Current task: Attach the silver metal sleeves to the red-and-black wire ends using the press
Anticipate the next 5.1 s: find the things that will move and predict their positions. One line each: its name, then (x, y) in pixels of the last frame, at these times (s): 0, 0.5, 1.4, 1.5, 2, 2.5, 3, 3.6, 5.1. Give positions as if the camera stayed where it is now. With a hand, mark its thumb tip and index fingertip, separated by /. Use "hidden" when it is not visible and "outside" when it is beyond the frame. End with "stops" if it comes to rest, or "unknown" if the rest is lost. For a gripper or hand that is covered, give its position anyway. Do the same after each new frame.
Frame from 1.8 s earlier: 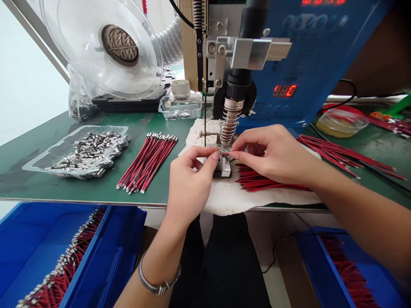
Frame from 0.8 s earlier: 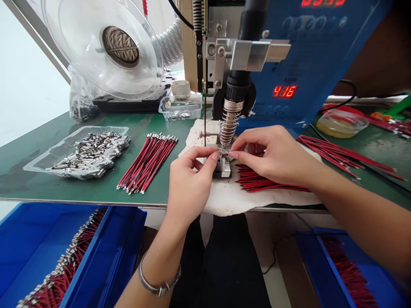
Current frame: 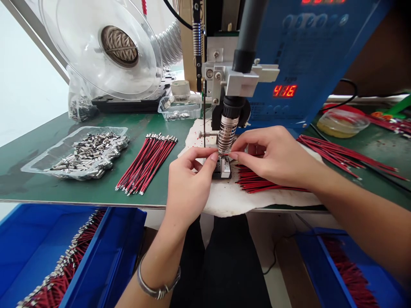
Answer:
left hand: (219, 154)/(218, 154) (220, 154)/(220, 154) (220, 155)/(219, 156) (220, 154)/(219, 155) (221, 154)/(218, 160) (222, 154)/(218, 160) (220, 154)/(218, 159) (217, 146)/(213, 169) (212, 146)/(212, 169)

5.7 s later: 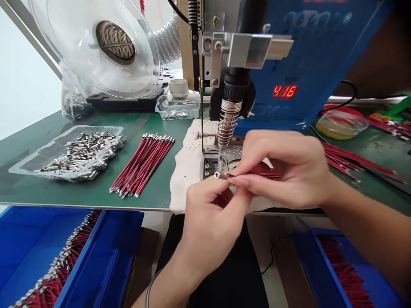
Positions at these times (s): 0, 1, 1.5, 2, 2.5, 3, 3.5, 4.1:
red-and-black wire: (252, 176) (137, 162) hidden hidden hidden hidden hidden hidden
red-and-black wire: hidden hidden hidden hidden hidden hidden (247, 147) (253, 158)
left hand: (254, 184)/(262, 194) (148, 146)/(130, 161) unknown
right hand: (235, 180)/(243, 183) (256, 164)/(253, 172) (238, 168)/(232, 172) (234, 165)/(233, 169) (235, 166)/(229, 171) (236, 167)/(231, 172) (237, 147)/(234, 152) (244, 165)/(249, 167)

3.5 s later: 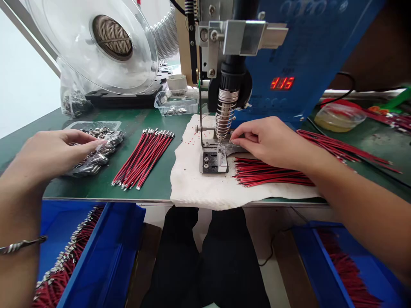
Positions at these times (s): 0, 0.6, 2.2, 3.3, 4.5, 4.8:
red-and-black wire: (245, 140) (251, 150) (244, 150) stops
silver metal sleeve: hidden hidden hidden hidden (210, 134) (215, 144)
left hand: (104, 145)/(95, 149) (105, 148)/(96, 151) (104, 147)/(98, 151) (150, 143)/(144, 141) (212, 136)/(210, 138) (214, 145)/(213, 145)
right hand: (235, 140)/(232, 145) (242, 157)/(247, 159) (232, 153)/(229, 156) (230, 151)/(231, 155) stops

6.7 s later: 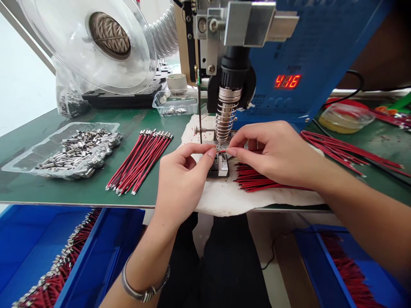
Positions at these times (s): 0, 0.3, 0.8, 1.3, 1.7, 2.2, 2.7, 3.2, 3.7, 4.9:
left hand: (217, 151)/(216, 153) (217, 150)/(216, 153) (217, 151)/(216, 153) (218, 151)/(216, 152) (217, 151)/(214, 154) (219, 149)/(214, 154) (218, 150)/(214, 157) (217, 149)/(213, 156) (210, 142)/(210, 157) (203, 142)/(206, 158)

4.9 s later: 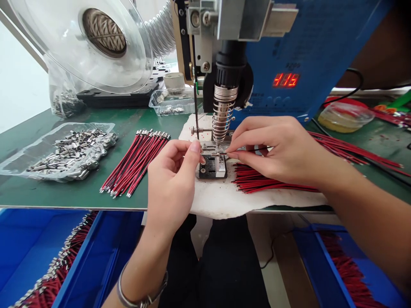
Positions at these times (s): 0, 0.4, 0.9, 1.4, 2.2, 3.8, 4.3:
red-and-black wire: (250, 151) (251, 176) (164, 169) (139, 162) hidden hidden hidden
silver metal sleeve: (213, 153) (219, 175) (150, 112) hidden hidden hidden hidden
red-and-black wire: hidden hidden hidden hidden (255, 158) (242, 152) (242, 150)
left hand: (199, 143)/(202, 160) (251, 188)/(257, 202) (169, 149)/(167, 178) (155, 143)/(139, 159) (149, 171)/(143, 143) (83, 151)/(76, 155) (193, 143)/(188, 151)
right hand: (234, 153)/(228, 161) (237, 178)/(247, 183) (246, 153)/(244, 160) (254, 161)/(251, 168) (246, 160)/(252, 163) (230, 155)/(231, 161) (227, 153)/(233, 160)

